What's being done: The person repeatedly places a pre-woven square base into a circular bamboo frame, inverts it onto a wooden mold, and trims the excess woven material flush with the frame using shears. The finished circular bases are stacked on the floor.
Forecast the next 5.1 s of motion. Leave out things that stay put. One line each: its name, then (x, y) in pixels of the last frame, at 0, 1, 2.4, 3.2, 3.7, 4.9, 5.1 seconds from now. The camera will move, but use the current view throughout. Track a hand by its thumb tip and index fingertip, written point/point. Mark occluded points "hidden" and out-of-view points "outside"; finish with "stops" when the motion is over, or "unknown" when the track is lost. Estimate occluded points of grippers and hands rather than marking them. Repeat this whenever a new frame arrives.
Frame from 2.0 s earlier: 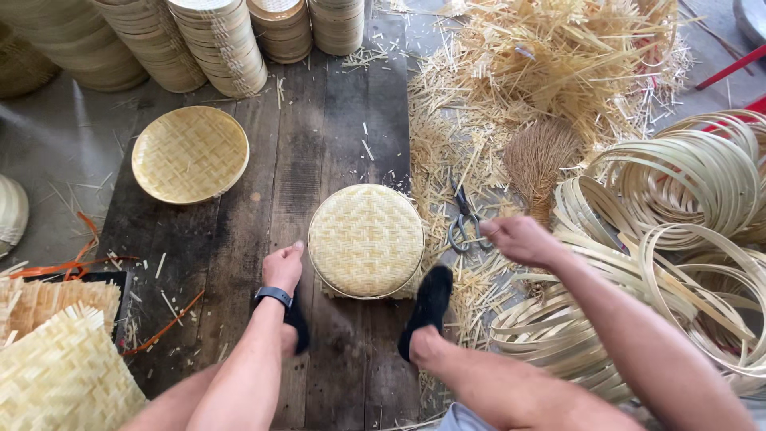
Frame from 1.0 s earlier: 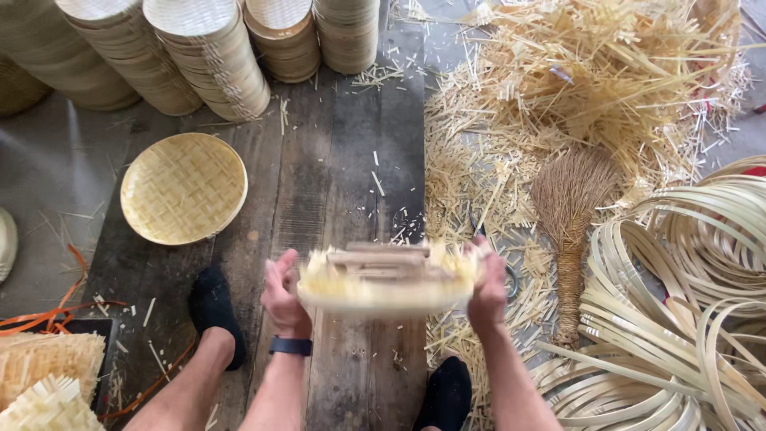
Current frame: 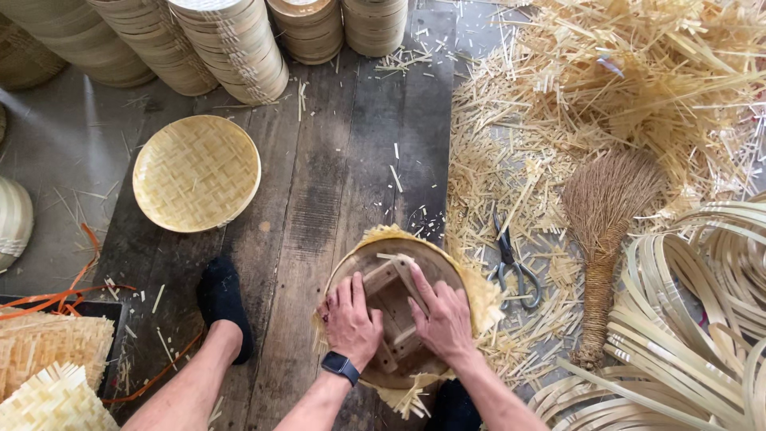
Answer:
metal shears: (512, 266) (501, 272) (437, 280) (467, 300) (453, 285) (452, 279) (470, 290)
round woven bamboo tray: (401, 314) (372, 311) (367, 321) (375, 307) stops
round wooden mold: (399, 311) (371, 308) (369, 319) (376, 306) stops
left hand: (373, 308)/(355, 274) (396, 341)/(408, 296) (375, 360)/(402, 333) (410, 344)/(400, 297) (396, 353)/(402, 306) (420, 321)/(394, 275) (415, 332)/(401, 281)
right hand: (412, 301)/(414, 265) (494, 299)/(517, 287) (432, 301)/(450, 306) (471, 309)/(488, 303) (455, 295)/(471, 282) (469, 287)/(475, 282) (475, 296)/(489, 296)

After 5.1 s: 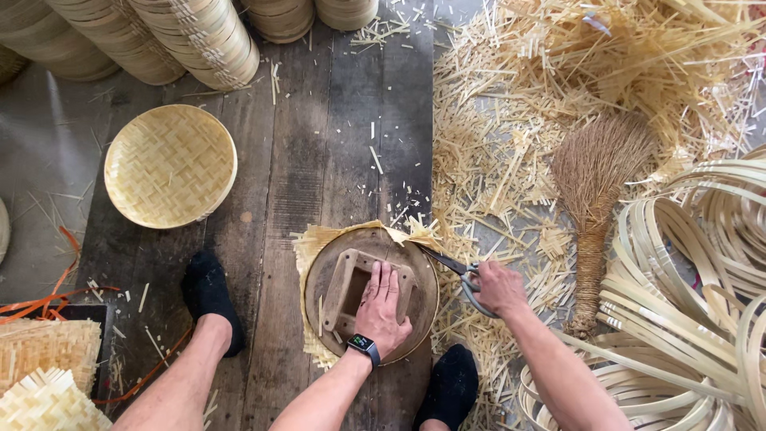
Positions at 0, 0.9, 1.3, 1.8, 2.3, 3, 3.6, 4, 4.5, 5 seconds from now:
metal shears: (462, 273) (464, 285) (469, 288) (467, 282) (467, 279) (448, 263) stops
round wooden mold: (370, 295) (373, 300) (372, 296) (373, 295) (380, 298) (383, 302) (378, 298) (382, 301) stops
left hand: (406, 318)/(390, 268) (387, 344)/(406, 294) (380, 334)/(396, 285) (415, 325)/(387, 282) (404, 347)/(395, 292) (378, 355)/(394, 306) (415, 310)/(386, 267) (422, 328)/(401, 276) (410, 342)/(408, 287) (383, 359)/(413, 311)
right hand: (467, 279)/(482, 278) (461, 289)/(481, 292) (478, 286)/(482, 275) (470, 282)/(486, 267) (475, 288)/(489, 275) (461, 274)/(467, 257) (461, 272)/(467, 265) (452, 278)/(470, 260) stops

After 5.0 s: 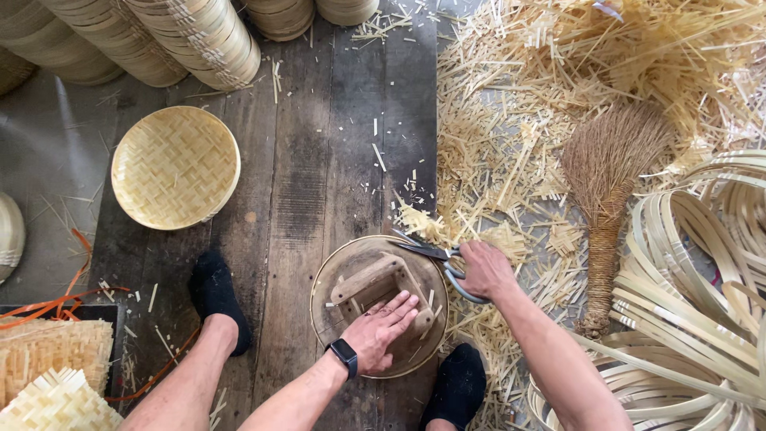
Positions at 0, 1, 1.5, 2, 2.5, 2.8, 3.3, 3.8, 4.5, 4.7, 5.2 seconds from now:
metal shears: (445, 260) (510, 203) (487, 247) stops
round woven bamboo tray: (378, 306) (374, 307) (375, 310) (373, 309) (385, 294) (390, 293) (386, 290) (387, 291) (402, 272) (360, 277) (348, 269)
round wooden mold: (378, 304) (376, 304) (387, 303) (387, 303) (387, 303) (387, 303) (387, 303) (387, 303) (422, 292) (442, 338) (427, 310)
left hand: (384, 356)/(413, 309) (398, 315)/(410, 297) (410, 254)/(407, 248) (370, 232)/(353, 245) (332, 265)/(325, 269) (330, 308)/(328, 315) (362, 351)/(359, 355) (327, 303)/(315, 299) (366, 321)/(357, 280) (320, 286)/(312, 253) (271, 220)/(272, 236)
right hand: (449, 272)/(467, 254) (515, 229)/(527, 237) (431, 287)/(435, 287) (432, 304)/(439, 300) (449, 276)/(456, 264) (454, 306)/(453, 300) (446, 314)/(445, 314) (446, 301)/(456, 289) (430, 290)/(421, 287) (501, 327)/(472, 310) (466, 305)/(442, 292)

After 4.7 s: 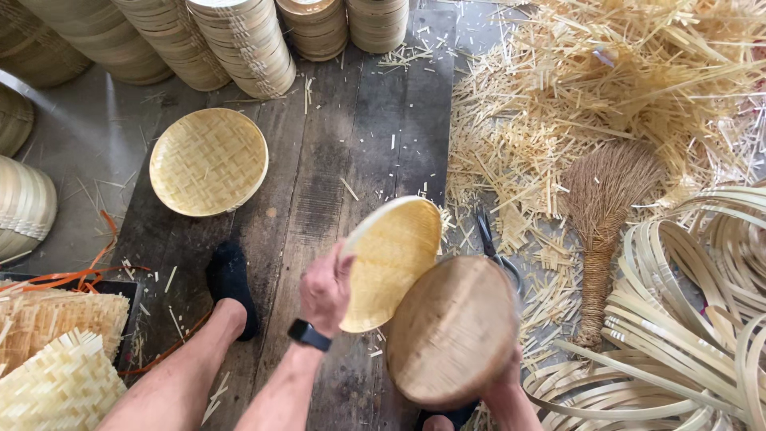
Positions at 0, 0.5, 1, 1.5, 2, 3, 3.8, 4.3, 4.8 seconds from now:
round woven bamboo tray: (385, 261) (369, 262) (394, 285) (402, 271) (283, 168) (216, 157) stops
round wooden mold: (452, 330) (440, 306) (463, 314) (463, 314) (417, 297) (414, 289) (389, 267) stops
square woven bamboo mat: (57, 388) (57, 388) (57, 388) (57, 388) (57, 388) (57, 388) (206, 200) (380, 268) (389, 276)
left hand: (352, 261)/(344, 236) (310, 206)/(307, 223) (382, 255)/(367, 233) (425, 349)/(431, 324) (275, 240)/(290, 224) (187, 232)/(173, 222) (146, 278)/(140, 277) (312, 223)/(311, 215) (332, 261)/(322, 266)
right hand: (509, 330)/(481, 314) (476, 309)/(454, 296) (463, 314)/(467, 323) (513, 316)/(500, 322) (453, 327)/(456, 313) (446, 310)/(444, 305) (432, 329)/(424, 330) (456, 280)/(473, 262) (446, 275)/(453, 271)

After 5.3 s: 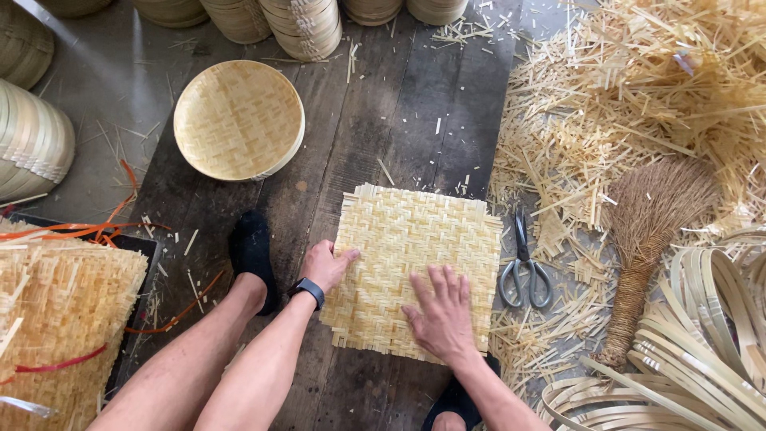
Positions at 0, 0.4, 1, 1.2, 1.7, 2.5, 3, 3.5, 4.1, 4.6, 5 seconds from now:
square woven bamboo mat: (413, 273) (449, 293) (416, 268) (405, 267) (418, 271) stops
bamboo hoop frame: hidden hidden hidden hidden outside (520, 360) (482, 333) (462, 346) (430, 274) (418, 270) (417, 270)
left hand: (357, 251)/(336, 254) (430, 341)/(430, 338) (353, 256)/(342, 248) (349, 255)/(337, 248) (377, 247)/(346, 216) (427, 219)/(455, 248) (359, 258)/(373, 281) (359, 267)/(358, 301) (329, 259)/(345, 262) (352, 260)/(350, 249) (354, 261)/(348, 249)
right hand: (407, 307)/(420, 269) (406, 311)/(417, 280) (406, 306)/(415, 270) (455, 299)/(472, 267) outside outside/(663, 419) (632, 310)/(611, 280) (585, 311)/(576, 274) (517, 288)/(523, 269) (488, 280)/(496, 272) (489, 279)/(496, 272)

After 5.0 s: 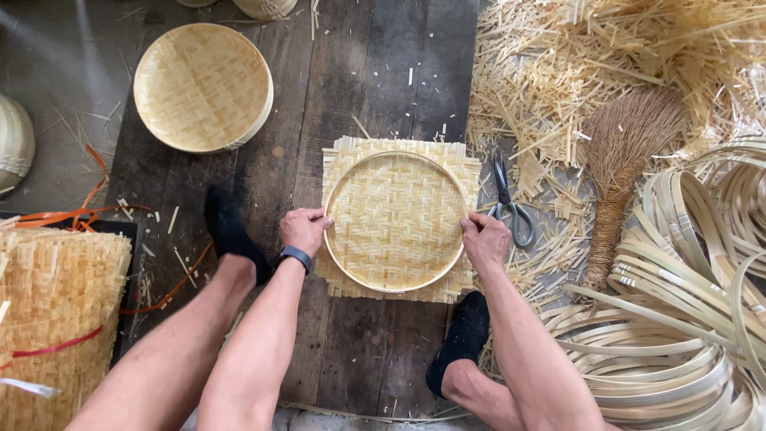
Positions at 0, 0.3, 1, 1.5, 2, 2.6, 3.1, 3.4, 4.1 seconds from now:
square woven bamboo mat: (397, 219) (397, 219) (397, 219) (397, 219) (397, 219) (393, 229) (389, 233) (388, 236) (398, 235)
left hand: (331, 220)/(324, 209) (330, 221)/(323, 211) (331, 220)/(325, 211) (400, 151)/(399, 150) (397, 150)/(399, 150) (400, 147)/(391, 157) (399, 149)/(388, 158) (398, 150)/(387, 159) (353, 175)/(339, 156)
right hand: (465, 221)/(472, 214) (465, 218)/(473, 211) (463, 221)/(471, 216) (373, 291)/(365, 246) (364, 286)/(364, 246) (418, 145)/(417, 149) (451, 167)/(447, 186) (448, 172)/(443, 193) (368, 155)/(363, 165)

